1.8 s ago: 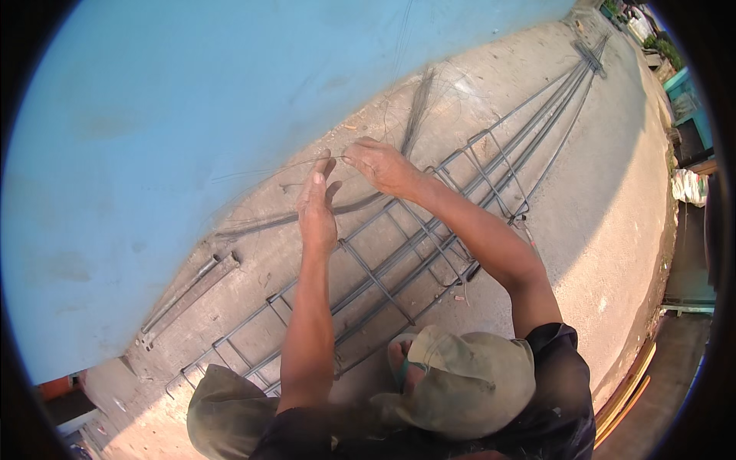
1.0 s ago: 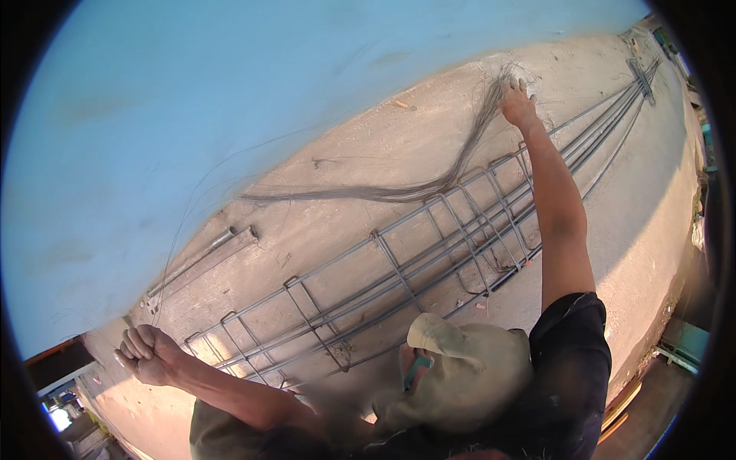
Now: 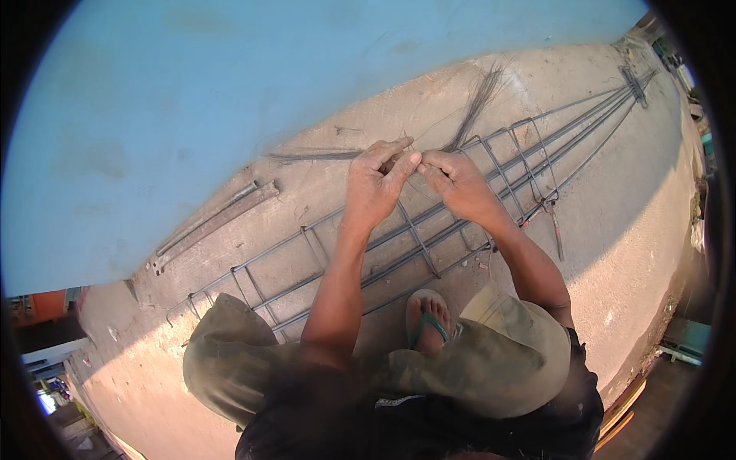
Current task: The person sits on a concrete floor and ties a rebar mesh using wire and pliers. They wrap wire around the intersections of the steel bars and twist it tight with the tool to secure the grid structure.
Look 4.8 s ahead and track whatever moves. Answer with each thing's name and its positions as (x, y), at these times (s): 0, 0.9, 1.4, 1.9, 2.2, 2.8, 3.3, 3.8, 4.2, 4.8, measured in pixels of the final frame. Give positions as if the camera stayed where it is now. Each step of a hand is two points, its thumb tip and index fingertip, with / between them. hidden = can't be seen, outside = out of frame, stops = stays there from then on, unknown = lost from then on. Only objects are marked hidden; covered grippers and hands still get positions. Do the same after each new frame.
thin tie wire strands: (419, 161) (456, 244) (443, 236) hidden hidden hidden hidden hidden hidden (421, 224)
left hand: (420, 154)/(414, 154) (457, 216)/(453, 230) (434, 214)/(422, 214) (444, 249)/(433, 201) (445, 248)/(436, 206) (370, 172)/(351, 165) (384, 188)/(374, 191) (437, 276)/(406, 228) (432, 281)/(405, 227) (420, 215)/(414, 215)
right hand: (421, 170)/(414, 167) (461, 249)/(453, 243) (447, 247)/(443, 243) (446, 241)/(448, 233) (443, 243)/(448, 233) (435, 198)/(434, 194) (439, 200)/(440, 197) (476, 231)/(470, 231) (464, 249)/(456, 242) (421, 227)/(416, 226)

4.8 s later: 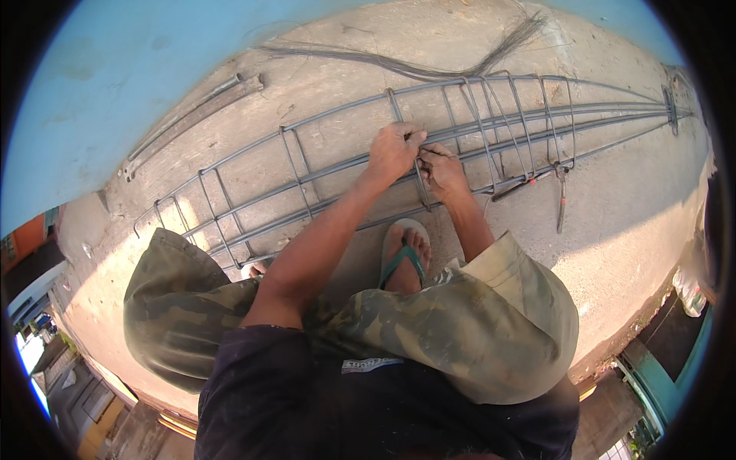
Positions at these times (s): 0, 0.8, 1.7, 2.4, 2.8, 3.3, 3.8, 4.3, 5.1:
red-handled steel pliers: (550, 184) (550, 184) (550, 184) (550, 184) (550, 184) (550, 184) (562, 185) (536, 200) (448, 144)
left hand: (423, 137)/(416, 135) (411, 166)/(400, 163) (404, 152)/(401, 150) (399, 134)/(388, 127) (407, 161)/(403, 136) (416, 152)/(411, 136) (435, 201)/(407, 137) (430, 210)/(405, 144) (436, 205)/(412, 144)
right hand: (421, 150)/(416, 148) (418, 151)/(414, 153) (419, 162)/(413, 152) (422, 165)/(415, 153) (435, 171)/(428, 166) (441, 159)/(441, 156) (557, 190)/(562, 193) (551, 183)/(544, 181) (499, 148)/(469, 137)

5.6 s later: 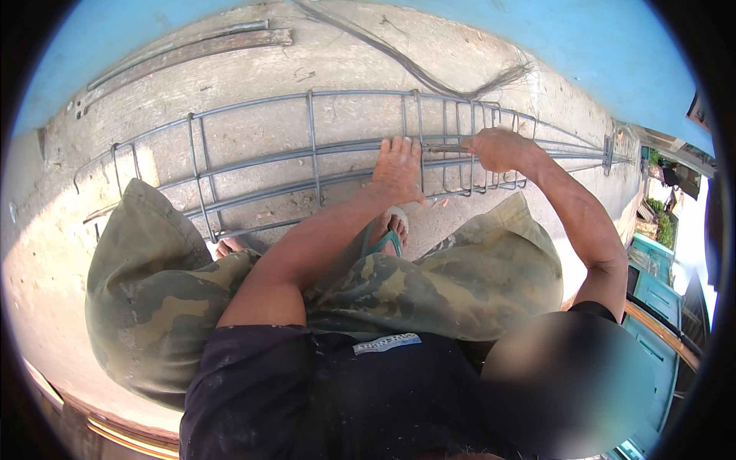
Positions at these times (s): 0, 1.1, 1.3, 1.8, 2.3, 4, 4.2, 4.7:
red-handled steel pliers: (453, 146) (478, 171) (467, 164) (480, 191) (487, 171) (494, 165) (491, 179) (485, 181)
thin tie wire strands: hidden hidden hidden hidden hidden (566, 174) (542, 216) (539, 207)
left hand: (423, 200)/(414, 144) (461, 169)/(464, 141) (426, 171)/(406, 134) (476, 178)/(478, 162) (483, 174)/(491, 161) (479, 171)/(476, 158) (485, 183)/(487, 166) (472, 187)/(481, 170)
right hand: (483, 155)/(471, 150) (498, 189)/(497, 181) (490, 185)/(495, 188) (483, 216)/(480, 211) (503, 186)/(506, 184) (506, 166)/(504, 154) (494, 196)/(500, 202) (490, 197)/(496, 200)

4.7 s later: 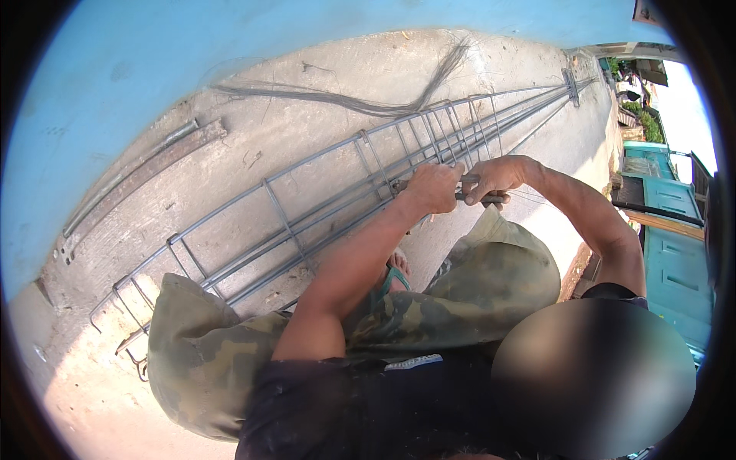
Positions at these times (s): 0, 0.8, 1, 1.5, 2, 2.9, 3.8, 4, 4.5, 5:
red-handled steel pliers: (460, 186) (490, 210) (484, 239) (517, 282) (585, 257) hidden (520, 171) stops
thin tie wire strands: (520, 195) (541, 227) (502, 257) hidden hidden hidden hidden hidden hidden hidden
rectangular steel stirrup: (488, 127) (488, 127) (488, 127) (488, 127) (488, 127) (476, 121) (506, 120) (530, 114) stops
rectangular steel stirrup: hidden (461, 139) (461, 139) (461, 139) (461, 139) (461, 139) (461, 139) (461, 139) (442, 139) (497, 121)
left hand: (450, 197)/(452, 177) (331, 133)/(326, 100) (313, 139)/(305, 104) (331, 131)/(308, 106) (337, 111)/(312, 100) (310, 117)/(274, 101) (298, 115)/(264, 99) (306, 114)/(274, 96) unknown
right hand: (469, 205)/(476, 204) (511, 228)/(518, 227) (504, 252)/(509, 251) (526, 306)/(532, 304) (576, 264)/(582, 266) (470, 143)/(472, 137) (514, 114)/(511, 120) (536, 111)/(537, 112) (450, 154)/(445, 132) (445, 156)/(437, 137)

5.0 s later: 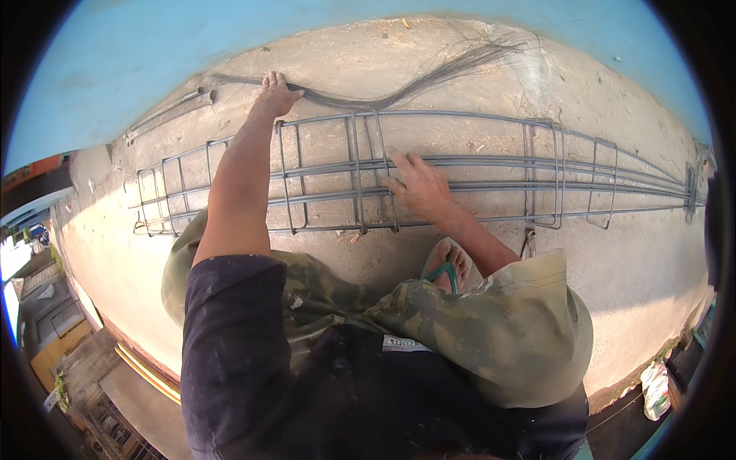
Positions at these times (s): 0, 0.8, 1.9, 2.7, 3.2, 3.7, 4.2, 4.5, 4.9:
rectangular steel stirrup: (381, 170) (525, 167) (520, 167) stops
rectangular steel stirrup: (355, 172) (355, 172) (355, 172) (405, 164) (402, 175) (402, 173) (405, 168) (394, 170) (390, 172)
left hand: (299, 91)/(278, 72) (388, 103)/(378, 70) (378, 106)/(364, 84) (401, 115)/(396, 108) (394, 117)/(394, 109) (397, 116)/(398, 109) (411, 113)/(409, 107) (398, 110)/(394, 108) (397, 112)/(393, 111)
right hand: (394, 179)/(393, 153) (534, 178)/(539, 161) (534, 201)/(540, 194) (404, 233)/(401, 217) (479, 220)/(492, 213) (526, 243)/(519, 246) (407, 217)/(414, 212) (404, 218)/(410, 214) (399, 216)/(404, 214)

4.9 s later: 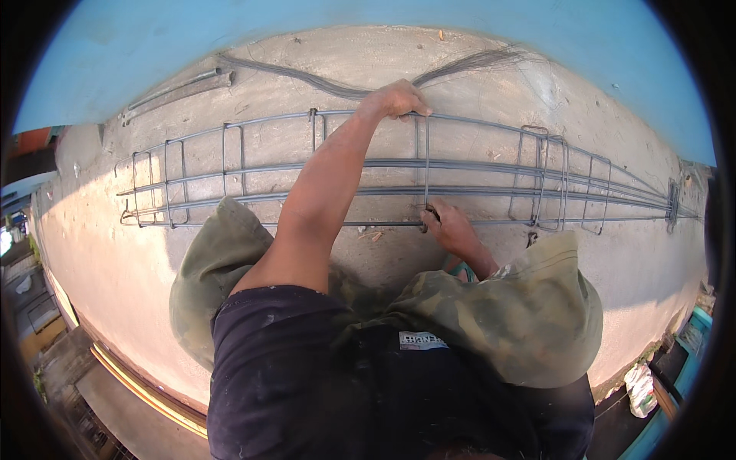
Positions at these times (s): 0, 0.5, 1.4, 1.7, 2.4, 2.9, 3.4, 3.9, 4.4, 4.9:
thin tie wire strands: hidden (442, 132) (425, 126) (423, 124) (422, 120) (412, 123) (415, 123) (410, 127) stops
left hand: (430, 115)/(424, 113) (426, 114)/(422, 113) (423, 113)/(422, 115) (421, 115)/(418, 118) (422, 114)/(418, 116) (418, 99)/(415, 109) (414, 112)/(413, 115) (408, 130)/(405, 121) (401, 114)/(404, 104) (407, 108)/(402, 98)
right hand: (428, 214)/(430, 213) (446, 133)/(443, 132) (433, 133)/(427, 132) (426, 130)/(420, 129) (422, 127)/(418, 128) (414, 131)/(410, 126) (415, 133)/(411, 126) (412, 132)/(406, 126) stops

